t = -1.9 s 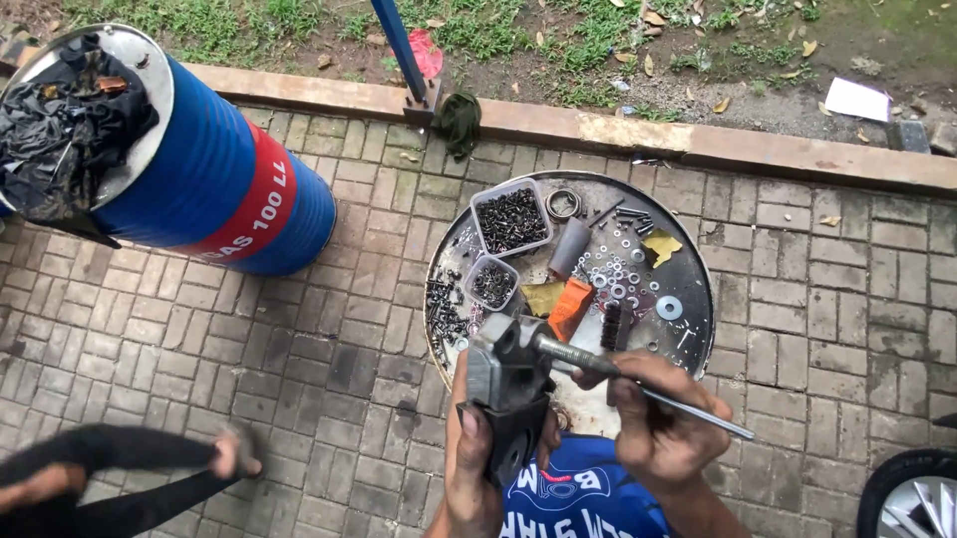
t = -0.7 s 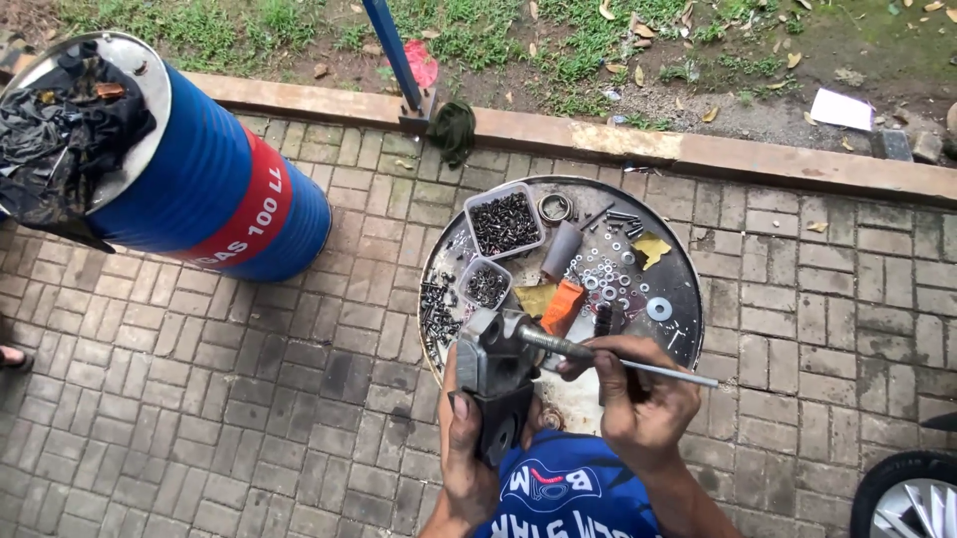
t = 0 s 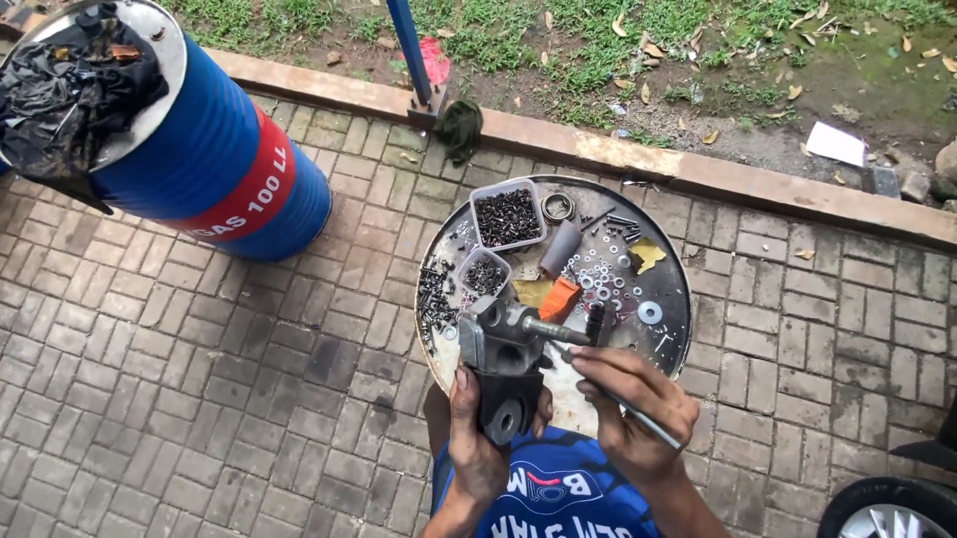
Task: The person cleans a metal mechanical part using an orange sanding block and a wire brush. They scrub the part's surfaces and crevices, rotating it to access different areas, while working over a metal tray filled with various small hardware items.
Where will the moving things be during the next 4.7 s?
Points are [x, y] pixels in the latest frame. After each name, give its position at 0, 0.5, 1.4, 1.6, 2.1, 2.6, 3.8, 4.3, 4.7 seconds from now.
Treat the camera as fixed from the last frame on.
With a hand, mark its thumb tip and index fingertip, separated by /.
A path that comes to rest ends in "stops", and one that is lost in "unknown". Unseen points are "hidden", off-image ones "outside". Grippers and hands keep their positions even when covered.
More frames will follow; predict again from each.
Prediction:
grey metal mounting bracket: [502, 368] [490, 379] [486, 369] [475, 355] [476, 344] [526, 361] [574, 393] [558, 379] [564, 375]
thin metal scraping rod: [621, 400] [607, 405] [595, 432] [583, 414] [597, 378] [658, 366] [722, 360] [691, 360] [694, 361]
left hand: [461, 372]/[519, 347] [458, 398]/[486, 340] [433, 393]/[504, 322] [424, 385]/[498, 314] [429, 365]/[503, 309] [478, 356]/[552, 327] [519, 367]/[581, 355] [512, 349]/[590, 343] [519, 346]/[590, 336]
right hand: [578, 380]/[578, 366] [574, 392]/[565, 379] [542, 396]/[538, 382] [523, 384]/[518, 376] [536, 359]/[525, 354] [600, 364]/[594, 347] [653, 362]/[646, 353] [646, 351]/[623, 349] [638, 345]/[619, 348]

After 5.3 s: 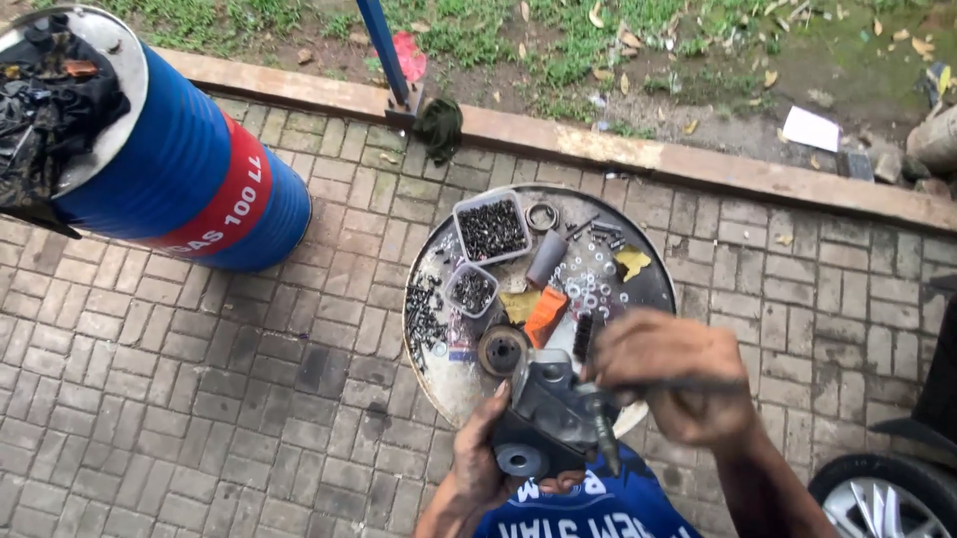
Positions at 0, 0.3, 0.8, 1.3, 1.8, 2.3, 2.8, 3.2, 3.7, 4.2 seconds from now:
grey metal mounting bracket: [550, 415] [563, 427] [546, 418] [514, 405] [517, 411] [496, 380] [496, 376] [497, 373] [489, 395] [477, 382]
thin metal scraping rod: [670, 386] [790, 334] [746, 334] [695, 374] [574, 375] hidden hidden hidden hidden hidden
black wire brush: [585, 338] [585, 338] [585, 338] [585, 338] [585, 338] [595, 349] [636, 371] [558, 383] [565, 389] [529, 384]
left hand: [504, 388]/[571, 377] [512, 395]/[590, 395] [491, 405]/[577, 374] [538, 437]/[525, 346] [540, 438]/[513, 349] [525, 405]/[469, 330] [513, 407]/[472, 326] [511, 405]/[470, 319] [474, 453]/[461, 327] [455, 382]/[463, 341]
right hand: [625, 376]/[603, 390] [775, 340]/[704, 351] [735, 333]/[732, 321] [666, 378]/[668, 359] [569, 350]/[584, 349] [592, 363]/[628, 360] [622, 368]/[624, 363] [562, 391]/[546, 358] [546, 396]/[541, 368] [542, 430]/[523, 352]

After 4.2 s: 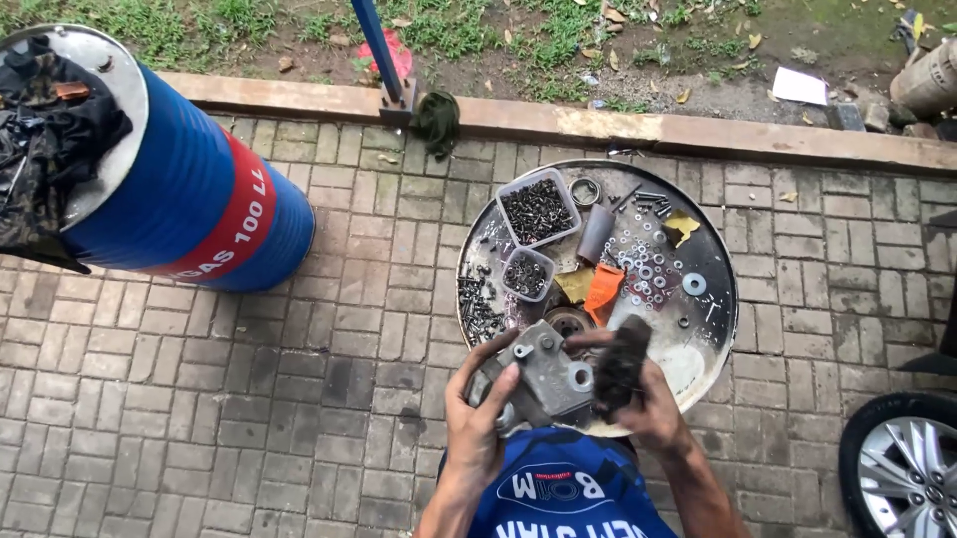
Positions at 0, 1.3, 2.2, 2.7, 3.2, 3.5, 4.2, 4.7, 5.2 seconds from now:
grey metal mounting bracket: [538, 374] [535, 412] [538, 395] [498, 373] [543, 374] [585, 383] [593, 375] [602, 357] [599, 359]
thin metal scraping rod: hidden hidden [607, 341] [607, 341] [641, 335] [661, 331] [710, 322] [831, 456] [828, 453]
black wire brush: [621, 366] [663, 385] [639, 298] [626, 313] [666, 331] stops
orange sanding block: [603, 291] [603, 291] [603, 291] [621, 295] [648, 294] stops
left hand: [519, 376]/[514, 335] [545, 427]/[551, 376] [508, 407]/[510, 353] [462, 372]/[484, 347] [495, 366]/[539, 325] [523, 385]/[576, 354] [576, 394]/[590, 356] [579, 391]/[596, 378] [572, 389]/[590, 402]
right hand: [616, 412]/[577, 339] [606, 337]/[614, 336] [634, 288]/[656, 296] [583, 351]/[594, 341] [579, 360]/[580, 357] [573, 345]/[579, 346] [688, 336]/[689, 317] [759, 445]/[778, 438] [744, 437]/[751, 441]

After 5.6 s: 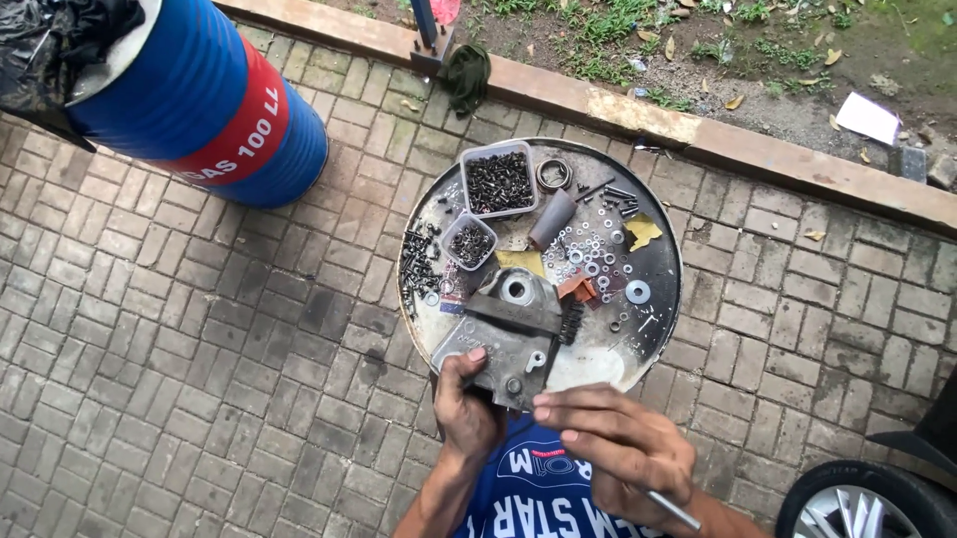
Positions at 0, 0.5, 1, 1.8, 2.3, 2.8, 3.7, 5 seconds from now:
grey metal mounting bracket: [502, 338] [503, 339] [503, 342] [507, 342] [514, 351] [516, 350] [524, 354] [515, 356]
thin metal scraping rod: [625, 472] [628, 465] [639, 468] [641, 455] [617, 463] [633, 454] [675, 458] [683, 499]
left hand: [469, 359]/[483, 377] [462, 363]/[472, 383] [464, 363]/[470, 382] [470, 362]/[481, 367] [473, 353]/[497, 355] [476, 353]/[505, 346] [482, 344]/[534, 335] [470, 367]/[485, 358]
right hand: [577, 437]/[567, 438] [578, 429]/[580, 425] [574, 440]/[578, 431] [581, 425]/[584, 419] [579, 437]/[577, 435] [591, 432]/[601, 428] [597, 420]/[612, 417] [619, 465]/[614, 453]

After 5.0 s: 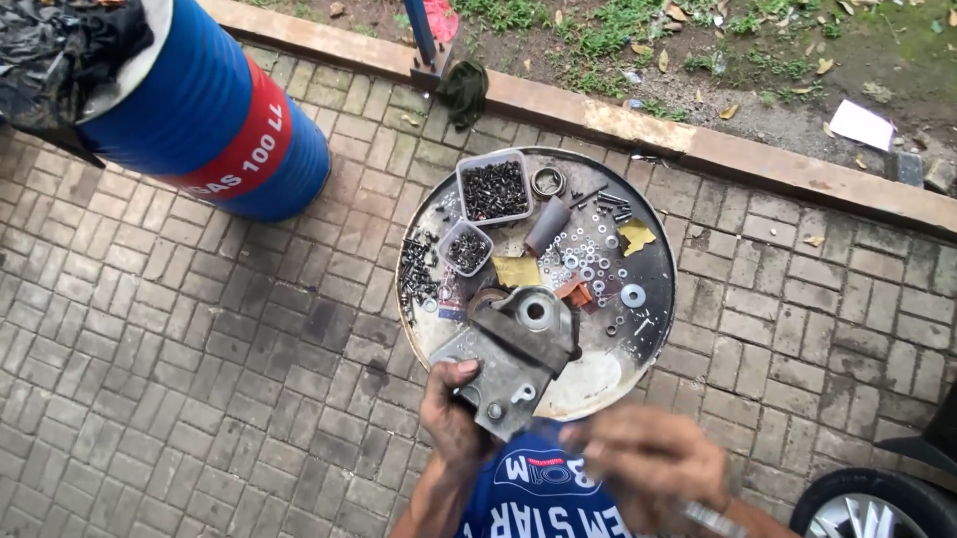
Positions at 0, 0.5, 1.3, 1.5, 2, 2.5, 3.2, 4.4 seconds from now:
grey metal mounting bracket: [508, 359] [508, 367] [518, 366] [514, 358] [486, 342] [476, 354] [496, 343] [427, 316]
thin metal scraping rod: [665, 490] [650, 463] [682, 448] [690, 449] [631, 449] [613, 417] [643, 470] [534, 379]
left hand: [463, 370]/[479, 360] [463, 383]/[461, 399] [474, 372]/[483, 365] [467, 367]/[470, 379] [467, 377]/[467, 389] [488, 398]/[443, 322] [482, 383]/[464, 302] [403, 344]/[401, 288]
right hand: [605, 460]/[599, 447] [589, 448]/[595, 438] [614, 431]/[618, 424] [606, 435]/[608, 429] [571, 411]/[584, 408] [562, 406]/[577, 400] [575, 434]/[589, 429] [492, 377]/[493, 360]

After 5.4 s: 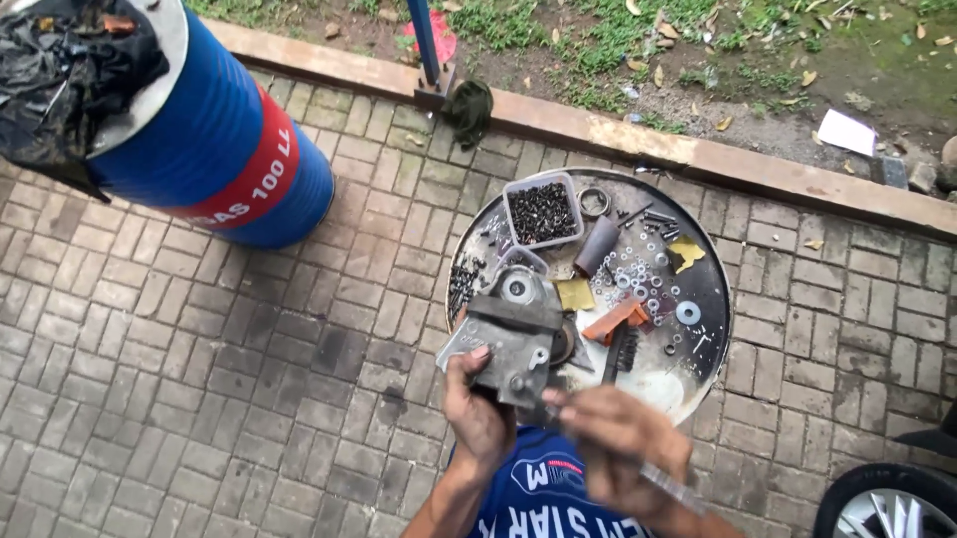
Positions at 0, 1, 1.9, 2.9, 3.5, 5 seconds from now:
grey metal mounting bracket: [505, 335] [499, 330] [527, 339] [550, 348] [549, 355] [552, 376]
thin metal scraping rod: [631, 460] [631, 420] [647, 436] [631, 403] [650, 407] hidden
left hand: [470, 358]/[484, 368] [469, 361]/[472, 346] [511, 367]/[500, 296] [493, 335]/[548, 300] [492, 328]/[547, 304] [554, 329]/[568, 360]
right hand: [579, 447]/[574, 414] [576, 402]/[576, 390] [588, 407]/[591, 404] [598, 379]/[589, 381] [603, 400]/[585, 406] [598, 405]/[584, 406]

